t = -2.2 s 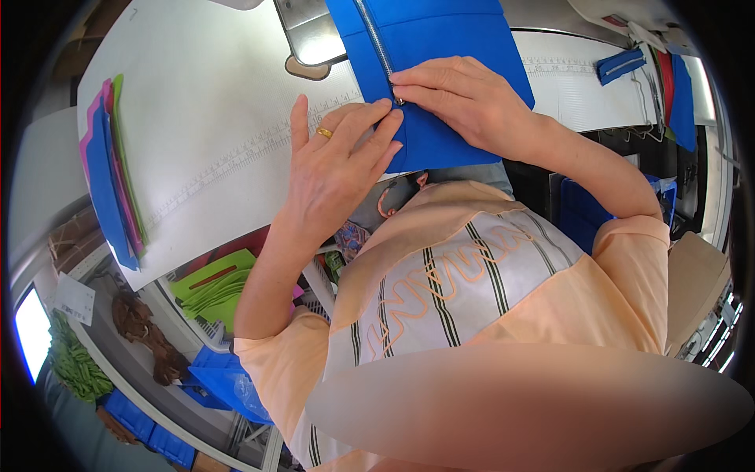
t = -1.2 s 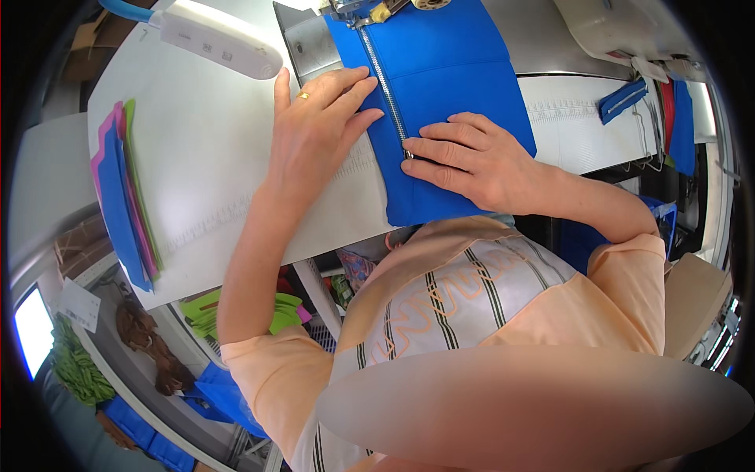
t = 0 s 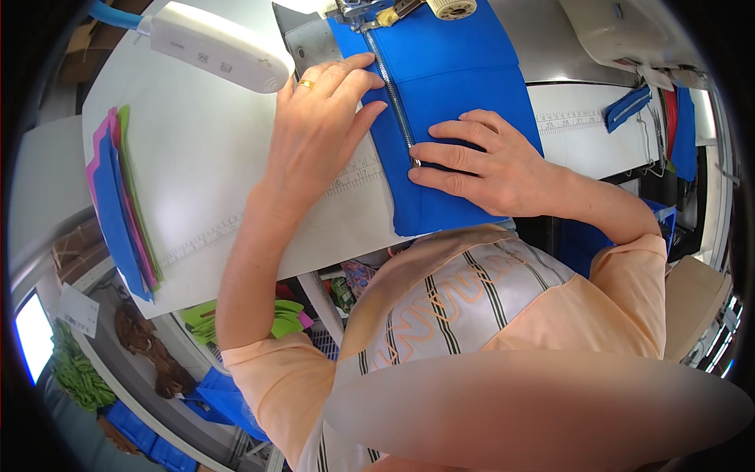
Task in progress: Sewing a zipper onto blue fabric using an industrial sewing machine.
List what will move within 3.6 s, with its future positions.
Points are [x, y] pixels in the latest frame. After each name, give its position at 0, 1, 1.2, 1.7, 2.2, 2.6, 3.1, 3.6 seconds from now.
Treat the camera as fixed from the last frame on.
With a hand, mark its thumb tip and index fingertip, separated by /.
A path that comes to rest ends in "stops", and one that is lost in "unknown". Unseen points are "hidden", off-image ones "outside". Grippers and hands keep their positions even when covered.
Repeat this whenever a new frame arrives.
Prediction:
blue fabric panel with metal zipper: [446, 85] [440, 70] [439, 69] [436, 66] [433, 47] [430, 40] [424, 26] [419, 12]
left hand: [376, 106]/[370, 88] [378, 103]/[373, 78] [376, 101]/[372, 76] [375, 101]/[370, 74] [371, 84]/[369, 60] [373, 83]/[370, 54] [368, 82]/[370, 53] [375, 81]/[372, 54]

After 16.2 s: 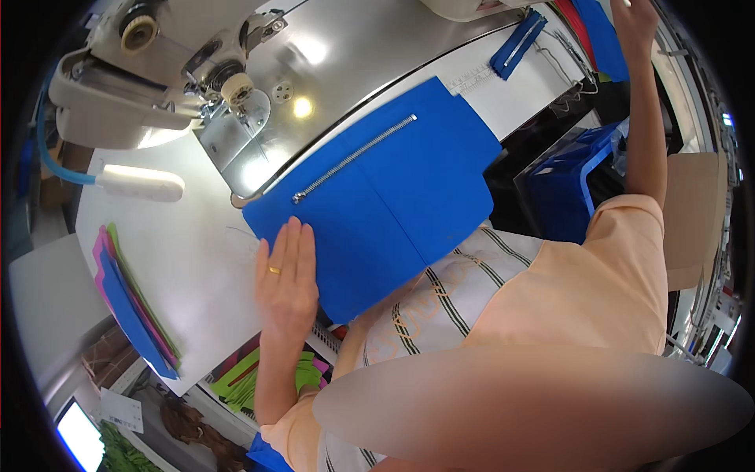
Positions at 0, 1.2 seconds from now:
blue fabric panel with metal zipper: [377, 198] [370, 228]
left hand: [298, 253]/[303, 224] [329, 275]/[322, 251]

